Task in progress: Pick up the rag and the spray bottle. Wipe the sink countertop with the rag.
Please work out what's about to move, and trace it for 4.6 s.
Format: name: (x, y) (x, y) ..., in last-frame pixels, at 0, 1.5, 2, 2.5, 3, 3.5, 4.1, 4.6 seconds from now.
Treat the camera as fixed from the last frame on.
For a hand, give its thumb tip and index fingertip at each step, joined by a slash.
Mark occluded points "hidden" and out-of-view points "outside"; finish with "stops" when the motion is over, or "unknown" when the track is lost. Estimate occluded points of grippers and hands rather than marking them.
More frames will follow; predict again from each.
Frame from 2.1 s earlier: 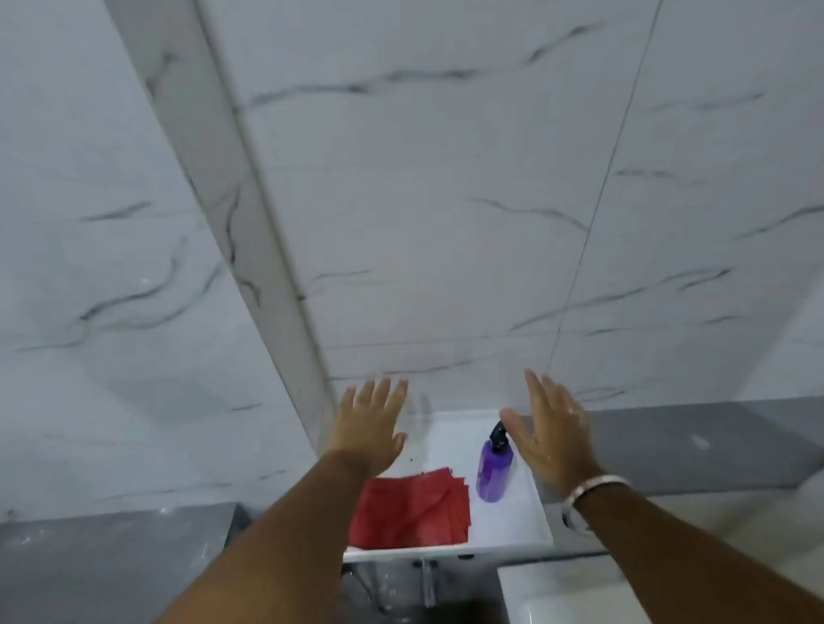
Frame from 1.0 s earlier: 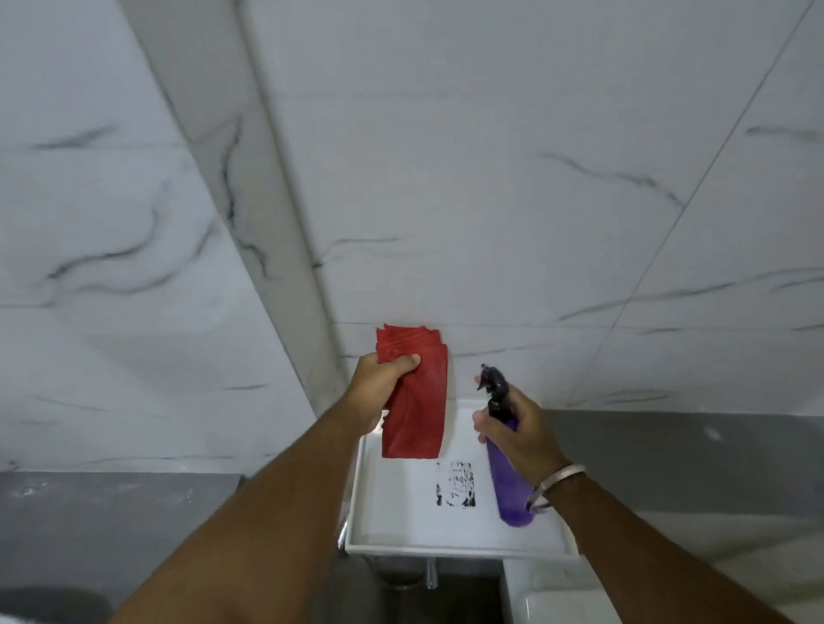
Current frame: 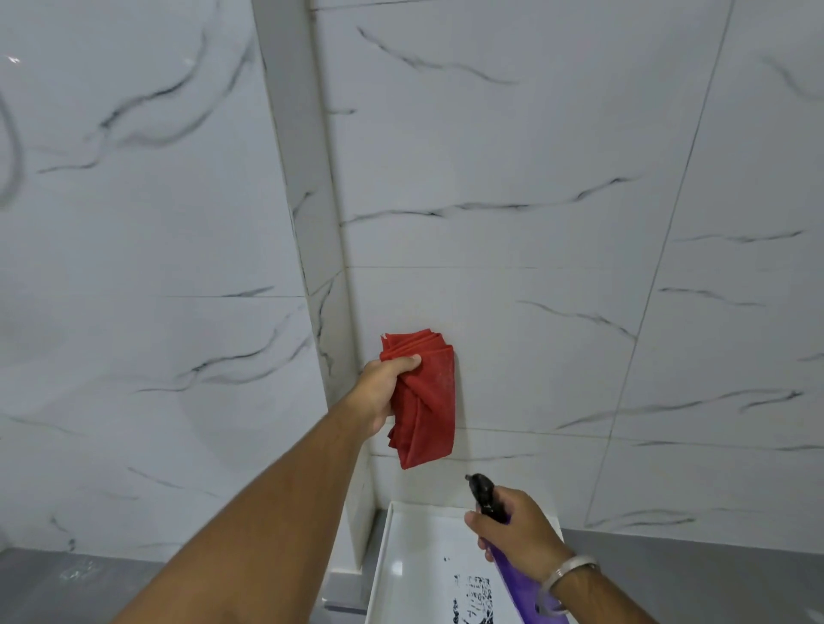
red rag: (421, 398) (374, 484) (135, 615) (40, 616) (92, 587) (30, 577) (153, 621) outside
left hand: (419, 361)/(422, 362) (363, 450)/(366, 442) (93, 619)/(109, 598) outside outside outside outside outside
right hand: (467, 509)/(477, 512) outside/(522, 586) (166, 611)/(166, 597) outside/(25, 618) (132, 612)/(119, 586) (3, 605)/(12, 572) outside outside

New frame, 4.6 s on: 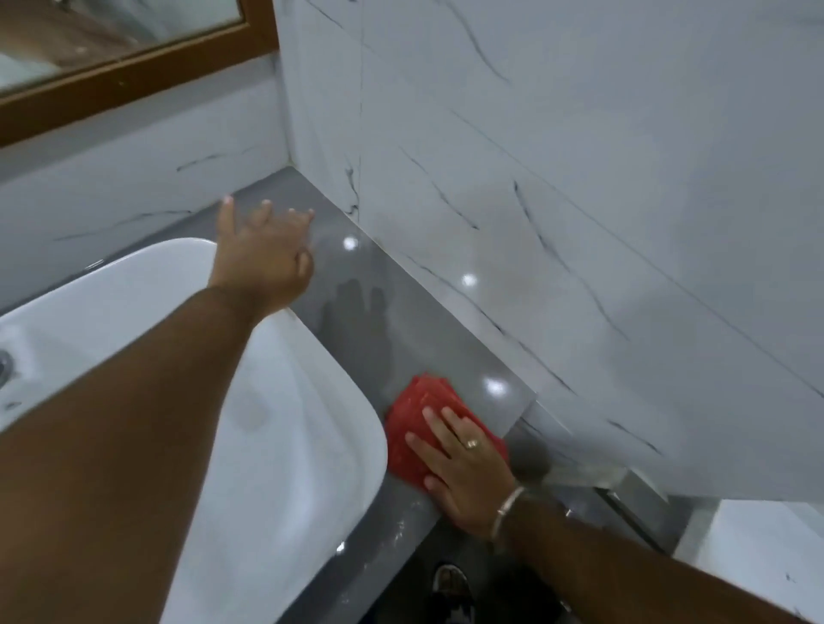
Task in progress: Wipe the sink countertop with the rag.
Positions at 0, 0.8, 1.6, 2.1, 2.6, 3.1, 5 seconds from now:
red rag: (440, 435) (425, 461) (438, 496) outside outside (453, 423) outside
left hand: (304, 255)/(306, 220) outside/(107, 594) outside outside outside outside unknown
right hand: (437, 470)/(423, 426) (427, 510)/(407, 464) (390, 541)/(404, 485) outside outside (427, 438)/(438, 400) outside

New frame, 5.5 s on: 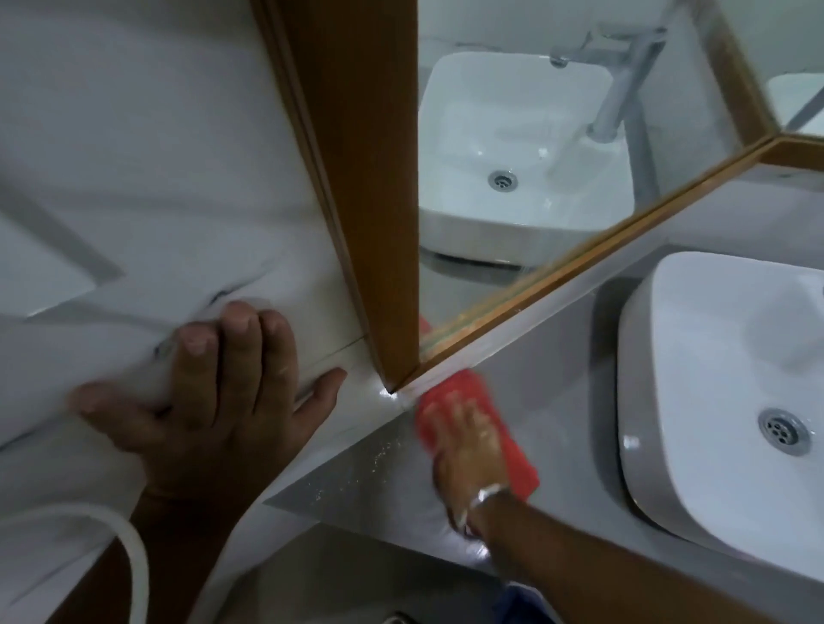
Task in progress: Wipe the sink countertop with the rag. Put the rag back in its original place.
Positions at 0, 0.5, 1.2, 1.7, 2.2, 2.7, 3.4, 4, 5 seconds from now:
red rag: (540, 401) (544, 372) (516, 419) (378, 477) (357, 504) (451, 515) (541, 500) (543, 472) (513, 497)

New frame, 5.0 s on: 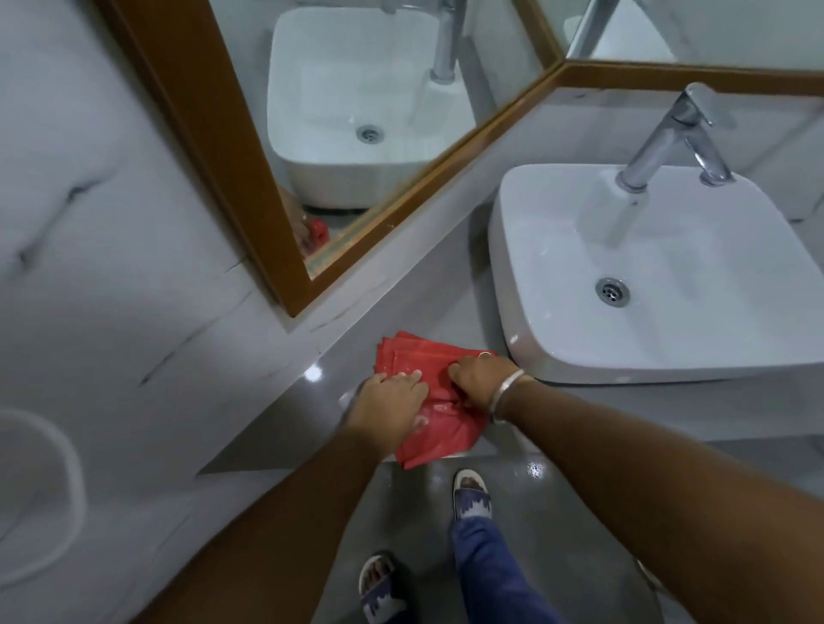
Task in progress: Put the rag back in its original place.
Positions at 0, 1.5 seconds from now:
red rag: (431, 396) outside
left hand: (423, 414)/(422, 380) outside
right hand: (462, 387)/(460, 374) outside

